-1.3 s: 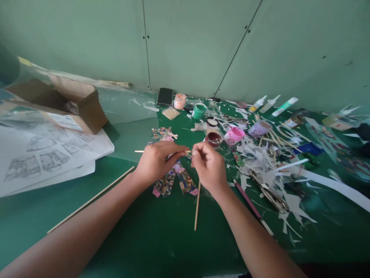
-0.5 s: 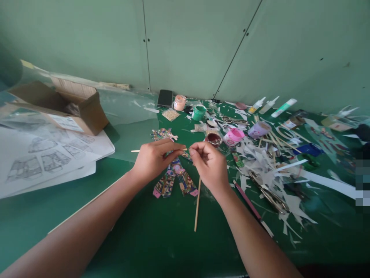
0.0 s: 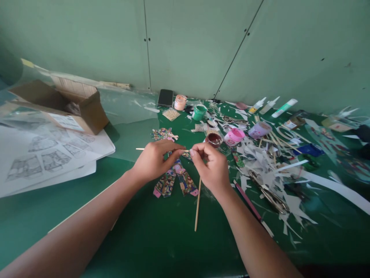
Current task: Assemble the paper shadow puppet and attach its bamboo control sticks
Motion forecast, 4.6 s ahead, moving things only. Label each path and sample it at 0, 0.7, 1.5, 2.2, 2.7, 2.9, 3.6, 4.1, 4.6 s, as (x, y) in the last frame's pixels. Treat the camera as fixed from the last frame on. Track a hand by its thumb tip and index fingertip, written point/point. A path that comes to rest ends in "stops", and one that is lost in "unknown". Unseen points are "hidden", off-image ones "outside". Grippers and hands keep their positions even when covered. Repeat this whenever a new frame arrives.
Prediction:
right hand: (193, 151)/(191, 156) (192, 152)/(192, 160) (194, 151)/(192, 157) (190, 151)/(190, 159) (198, 148)/(195, 149) (195, 150)/(193, 152) (193, 154)/(191, 159) (197, 151)/(193, 153) (194, 152)/(192, 157)

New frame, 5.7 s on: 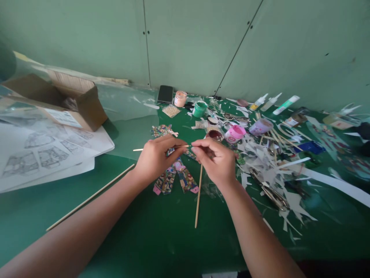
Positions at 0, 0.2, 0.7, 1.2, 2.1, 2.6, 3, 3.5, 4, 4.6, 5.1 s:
short bamboo stick: (163, 148) (166, 150) (166, 148) (164, 148) (161, 146) (165, 148) (165, 149) (174, 152) (176, 150) (181, 150) (181, 149)
left hand: (186, 148)/(186, 146) (188, 151)/(189, 152) (183, 153)/(187, 154) (184, 151)/(185, 154) (181, 150)/(182, 153) (182, 147)/(182, 147) (183, 148)/(183, 149) (187, 151)/(186, 150) stops
right hand: (195, 147)/(192, 148) (192, 150)/(189, 153) (194, 153)/(191, 158) (194, 152)/(191, 160) (192, 152)/(191, 158) (224, 154)/(223, 155) (226, 151)/(227, 154) (196, 145)/(199, 143) (193, 150)/(195, 146) (194, 150)/(187, 151) (195, 149)/(188, 150)

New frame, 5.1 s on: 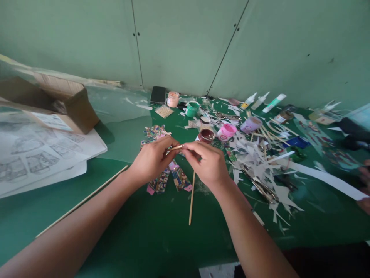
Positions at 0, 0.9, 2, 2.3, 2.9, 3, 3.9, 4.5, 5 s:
short bamboo stick: (172, 149) (173, 147) (171, 153) (174, 153) (172, 146) (175, 147) (174, 139) (170, 142) (176, 143)
left hand: (177, 148)/(178, 151) (176, 146)/(175, 150) (175, 156)/(172, 157) (179, 155)/(177, 158) (184, 148)/(175, 155) (183, 148)/(176, 154) (186, 140)/(179, 152) (191, 145)/(178, 153) (192, 144)/(177, 158)
right hand: (186, 148)/(179, 150) (184, 148)/(179, 150) (178, 157)/(180, 158) (180, 157)/(181, 158) (183, 154)/(186, 156) (185, 155)/(186, 157) (182, 151)/(182, 154) (184, 151)/(185, 156) (188, 153)/(188, 160)

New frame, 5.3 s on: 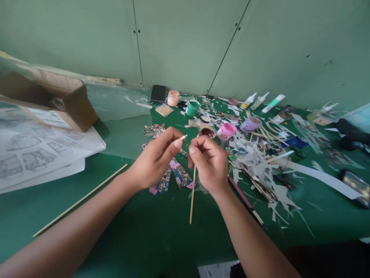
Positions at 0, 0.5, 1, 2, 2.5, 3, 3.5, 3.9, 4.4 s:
short bamboo stick: (177, 142) (182, 145) (184, 148) (206, 149) (223, 166) (211, 178) (210, 179) (207, 178) hidden
colorful paper shadow puppet: (172, 166) (172, 166) (172, 166) (172, 166) (167, 153) (168, 153) (167, 159) (162, 160) (160, 167)
left hand: (184, 141)/(180, 149) (182, 145)/(182, 155) (184, 149)/(183, 160) (168, 135)/(170, 135) (187, 184)/(189, 179) (177, 149)/(181, 149) (178, 154)/(182, 154) (186, 154)/(185, 154) (188, 159)/(180, 151)
right hand: (190, 147)/(191, 153) (191, 145)/(192, 152) (192, 145)/(193, 153) (228, 131)/(228, 138) (219, 136)/(221, 143) (189, 150)/(190, 154) (187, 150)/(188, 154) (187, 148)/(189, 153) (182, 152)/(184, 158)

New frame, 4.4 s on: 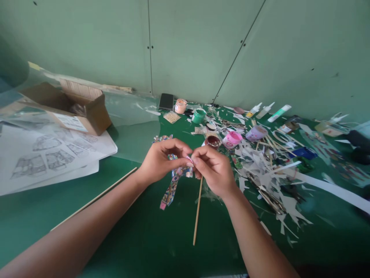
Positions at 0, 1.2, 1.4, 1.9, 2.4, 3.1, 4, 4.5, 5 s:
left hand: (198, 164)/(189, 156) (196, 157)/(191, 157) (196, 159)/(191, 160) (195, 158)/(188, 159) (194, 161)/(190, 159) (194, 161)/(193, 158) (195, 159)/(191, 158) (193, 155)/(188, 153) (194, 154)/(187, 151)
right hand: (192, 158)/(193, 163) (192, 156)/(189, 160) (191, 155)/(189, 161) (195, 154)/(192, 159) (194, 154)/(191, 158) (191, 157)/(188, 160) (193, 156)/(193, 162) (200, 153)/(195, 151) (190, 161)/(186, 157)

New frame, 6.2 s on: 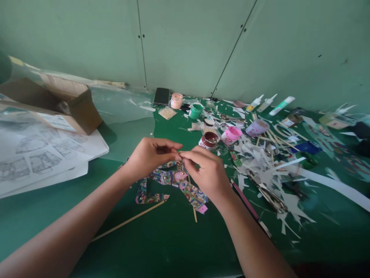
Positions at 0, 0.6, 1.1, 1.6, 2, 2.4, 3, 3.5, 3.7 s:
right hand: (187, 157)/(177, 155) (193, 153)/(184, 147) (189, 152)/(183, 157) (191, 154)/(182, 154) (192, 153)/(184, 153) (190, 154)/(182, 155) (185, 159)/(178, 149) (188, 155)/(180, 152) (189, 153)/(182, 156)

